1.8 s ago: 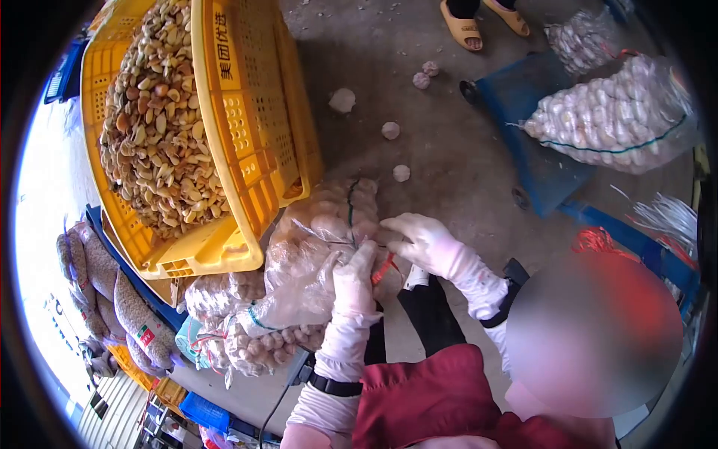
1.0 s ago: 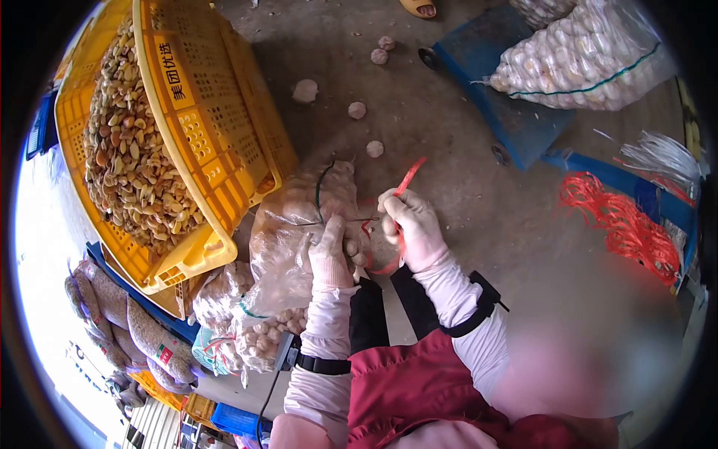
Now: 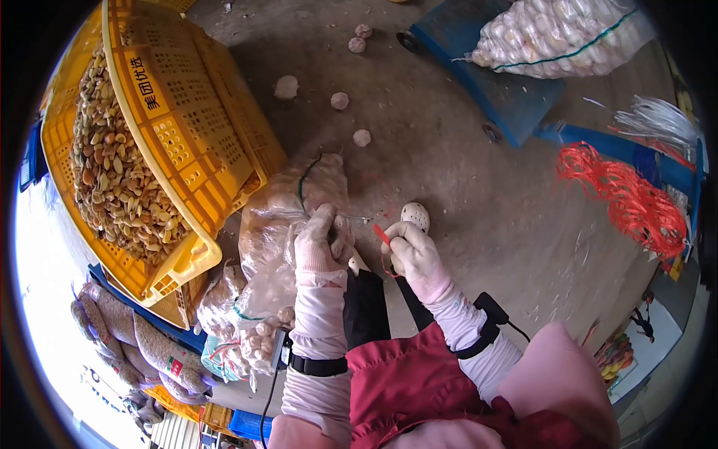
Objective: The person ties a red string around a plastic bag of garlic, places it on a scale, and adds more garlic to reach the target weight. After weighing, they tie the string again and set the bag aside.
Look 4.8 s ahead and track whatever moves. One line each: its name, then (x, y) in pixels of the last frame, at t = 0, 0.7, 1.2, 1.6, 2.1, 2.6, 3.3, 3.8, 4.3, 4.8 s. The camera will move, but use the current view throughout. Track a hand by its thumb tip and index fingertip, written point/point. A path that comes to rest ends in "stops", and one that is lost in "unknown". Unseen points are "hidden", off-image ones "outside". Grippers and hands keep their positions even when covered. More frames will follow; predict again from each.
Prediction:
clear plastic bag of garlic: (292, 224) (294, 224) (292, 226) (291, 226) (289, 225) (291, 224) (274, 236) (275, 236) (286, 242) (281, 236)
red plastic string: (384, 239) (377, 236) (372, 231) (373, 232) (369, 228) (370, 219) (355, 187) (330, 162) (319, 151) (243, 81)
metal sewing needle: (353, 218) (356, 215) (355, 215) (355, 215) (354, 215) (353, 215) (340, 229) (287, 223) (237, 217) hidden
left hand: (329, 205)/(332, 225) (332, 203)/(331, 220) (330, 204)/(331, 221) (330, 204)/(332, 220) (330, 205)/(332, 222) (331, 205)/(333, 219) (326, 216)/(331, 227) (339, 238)/(329, 228) (344, 230)/(345, 226) (331, 229)/(330, 234)
right hand: (391, 240)/(382, 240) (388, 238)/(378, 229) (376, 231)/(371, 230) (376, 232)/(371, 233) (373, 233)/(369, 235) (374, 224)/(368, 218) (363, 222)/(367, 215) (312, 227)/(310, 219) (250, 234)/(247, 221) unknown

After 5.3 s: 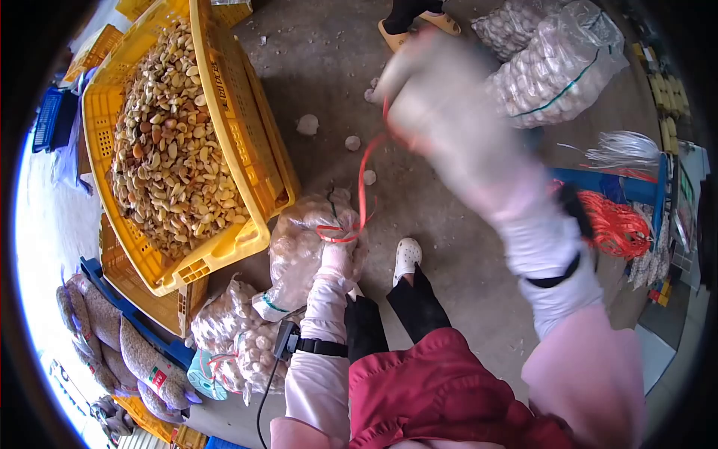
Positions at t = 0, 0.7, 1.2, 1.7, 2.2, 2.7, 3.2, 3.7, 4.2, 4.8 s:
clear plastic bag of garlic: (312, 241) (316, 239) (314, 231) (304, 243) (311, 240) (338, 244) (359, 237) (345, 234) (329, 254) (320, 253)
red plastic string: (363, 185) (394, 212) (344, 212) (311, 240) (363, 238) (396, 283) (356, 263) (346, 251) (356, 265) (357, 251)
metal sewing needle: hidden hidden hidden hidden hidden hidden (372, 265) (363, 250) hidden hidden
left hand: (358, 239)/(356, 241) (349, 231)/(347, 237) (341, 236)/(336, 233) (344, 248)/(335, 245) (343, 242)/(331, 239) (362, 259)/(367, 273) (360, 251)/(359, 277) (356, 250)/(362, 265) (355, 256)/(358, 274) (337, 240)/(338, 256)
right hand: (398, 122)/(398, 109) (458, 187)/(450, 183) (348, 246)/(345, 238) (313, 219)/(314, 217) (445, 236)/(441, 231) (466, 306)/(466, 308) (383, 282)/(384, 280) (370, 249)/(374, 247) (347, 237)/(343, 233) (369, 293)/(363, 275)

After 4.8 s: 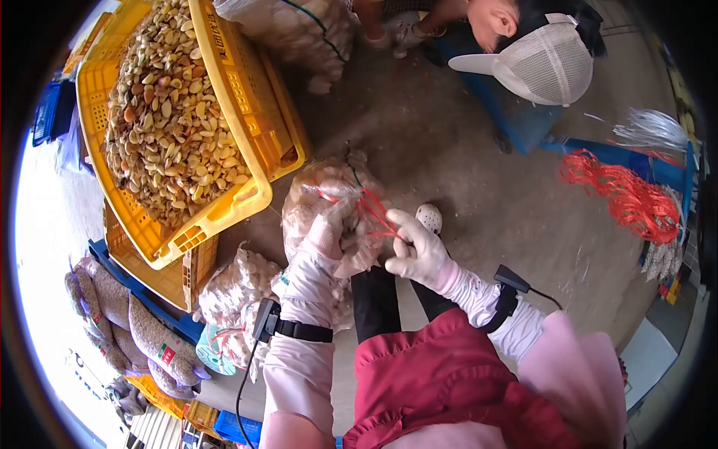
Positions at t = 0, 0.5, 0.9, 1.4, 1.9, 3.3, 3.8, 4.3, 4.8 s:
clear plastic bag of garlic: (331, 213) (322, 216) (330, 234) (327, 244) (308, 246) (338, 242) (331, 239) (322, 244) (330, 255)
red plastic string: (374, 210) (405, 221) (378, 335) (381, 328) (351, 262) (366, 202) (363, 221) (356, 231) (360, 200)
left hand: (351, 198)/(352, 216) (342, 191)/(341, 216) (400, 251)/(393, 249) (333, 301)/(327, 306) (321, 302)/(308, 297) (325, 282)/(327, 301) (304, 278)/(319, 296) (307, 283)/(322, 297) (310, 282)/(321, 293)
right hand: (387, 260)/(381, 238) (477, 271)/(481, 276) (448, 385)/(472, 405) (412, 238)/(370, 204) (325, 299)/(305, 276) (363, 254)/(349, 246) (383, 246)/(369, 235) (347, 249)/(348, 248) (307, 235)/(313, 224)

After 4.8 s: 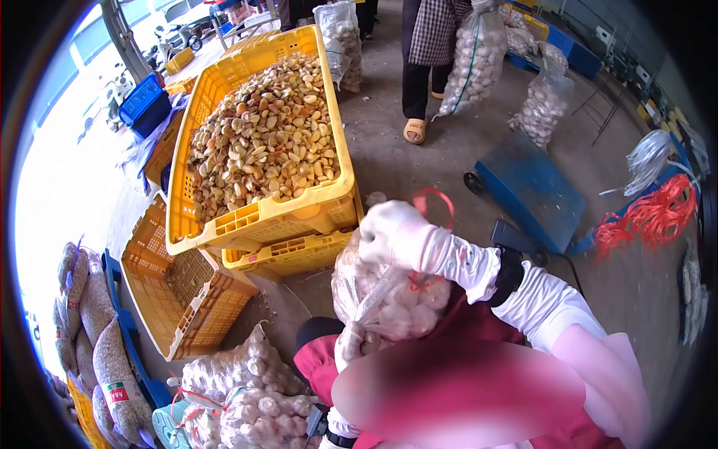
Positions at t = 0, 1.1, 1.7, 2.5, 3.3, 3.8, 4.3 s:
clear plastic bag of garlic: (389, 286) (398, 280) (396, 281) (390, 282) (385, 275) (376, 279) (375, 276)
red plastic string: (432, 213) (418, 267) (413, 275) (408, 251) (403, 259) (407, 256) (410, 260)
metal sewing needle: hidden hidden (387, 234) hidden hidden (389, 298) (368, 303)
left hand: (355, 322)/(365, 343) (351, 322)/(364, 342) (352, 321)/(364, 343) (345, 320)/(356, 343) (339, 318)/(354, 333) (340, 318)/(354, 339) (348, 320)/(357, 342)
right hand: (371, 250)/(378, 246) (469, 243)/(458, 226) (408, 240)/(402, 231) (419, 202)/(419, 216) (415, 337)/(400, 330) (420, 303)/(410, 297) (389, 304)/(390, 299)

